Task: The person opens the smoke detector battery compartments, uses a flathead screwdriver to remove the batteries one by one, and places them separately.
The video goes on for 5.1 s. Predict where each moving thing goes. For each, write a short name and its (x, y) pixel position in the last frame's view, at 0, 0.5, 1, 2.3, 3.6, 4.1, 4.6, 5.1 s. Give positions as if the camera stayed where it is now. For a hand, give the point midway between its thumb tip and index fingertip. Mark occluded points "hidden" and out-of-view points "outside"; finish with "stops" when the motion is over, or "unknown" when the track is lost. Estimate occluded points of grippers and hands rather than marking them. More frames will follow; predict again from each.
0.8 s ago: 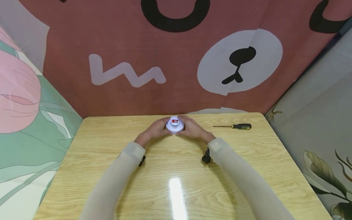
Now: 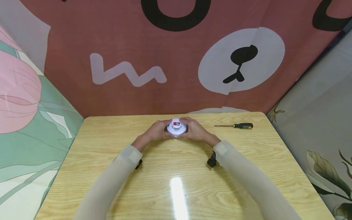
white round smoke detector: (177, 128) (178, 134) (179, 140) (179, 141) (179, 134) (179, 136) stops
left hand: (175, 128) (177, 136) (177, 141) (177, 141) (176, 130) stops
right hand: (179, 128) (181, 135) (181, 140) (182, 142) (184, 132) stops

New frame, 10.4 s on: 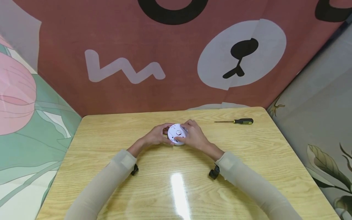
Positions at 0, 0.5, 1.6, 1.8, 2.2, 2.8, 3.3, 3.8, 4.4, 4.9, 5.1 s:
white plastic cover plate: (178, 133) (178, 132) (178, 129) (179, 128) (187, 126) (200, 127) (211, 128) (223, 130) (230, 132) stops
right hand: (179, 133) (178, 133) (179, 131) (181, 130) (188, 127) (201, 128) (214, 129) (226, 131) (233, 133) stops

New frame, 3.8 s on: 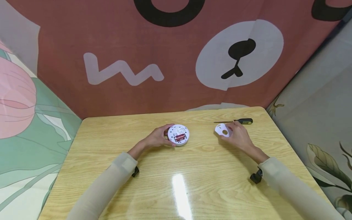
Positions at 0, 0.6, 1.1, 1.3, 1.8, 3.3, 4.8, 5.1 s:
white plastic cover plate: (222, 130) (230, 132) (231, 134) (230, 135) (230, 135) stops
right hand: (226, 131) (232, 133) (234, 135) (233, 135) (233, 136) (237, 124) (236, 122) (235, 122)

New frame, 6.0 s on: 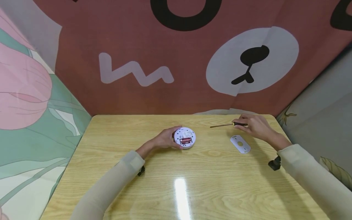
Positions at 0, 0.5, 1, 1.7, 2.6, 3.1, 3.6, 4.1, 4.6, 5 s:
black and yellow screwdriver: (232, 124) (226, 125) (217, 127) (207, 132) (200, 133) (197, 134) (203, 132) (208, 134) (211, 137) (212, 139)
right hand: (236, 125) (230, 126) (220, 128) (214, 131) (210, 127) (206, 127) (212, 131) (212, 133) (214, 138) (214, 141)

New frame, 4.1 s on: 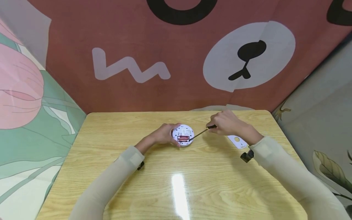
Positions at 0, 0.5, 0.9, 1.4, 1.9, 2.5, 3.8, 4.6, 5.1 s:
black and yellow screwdriver: (205, 130) (208, 134) (209, 136) (209, 137) (208, 138) (209, 138) (209, 136) (214, 130) (217, 126)
right hand: (209, 130) (211, 134) (211, 137) (210, 139) (210, 139) (211, 139) (211, 138) (216, 131) (221, 128)

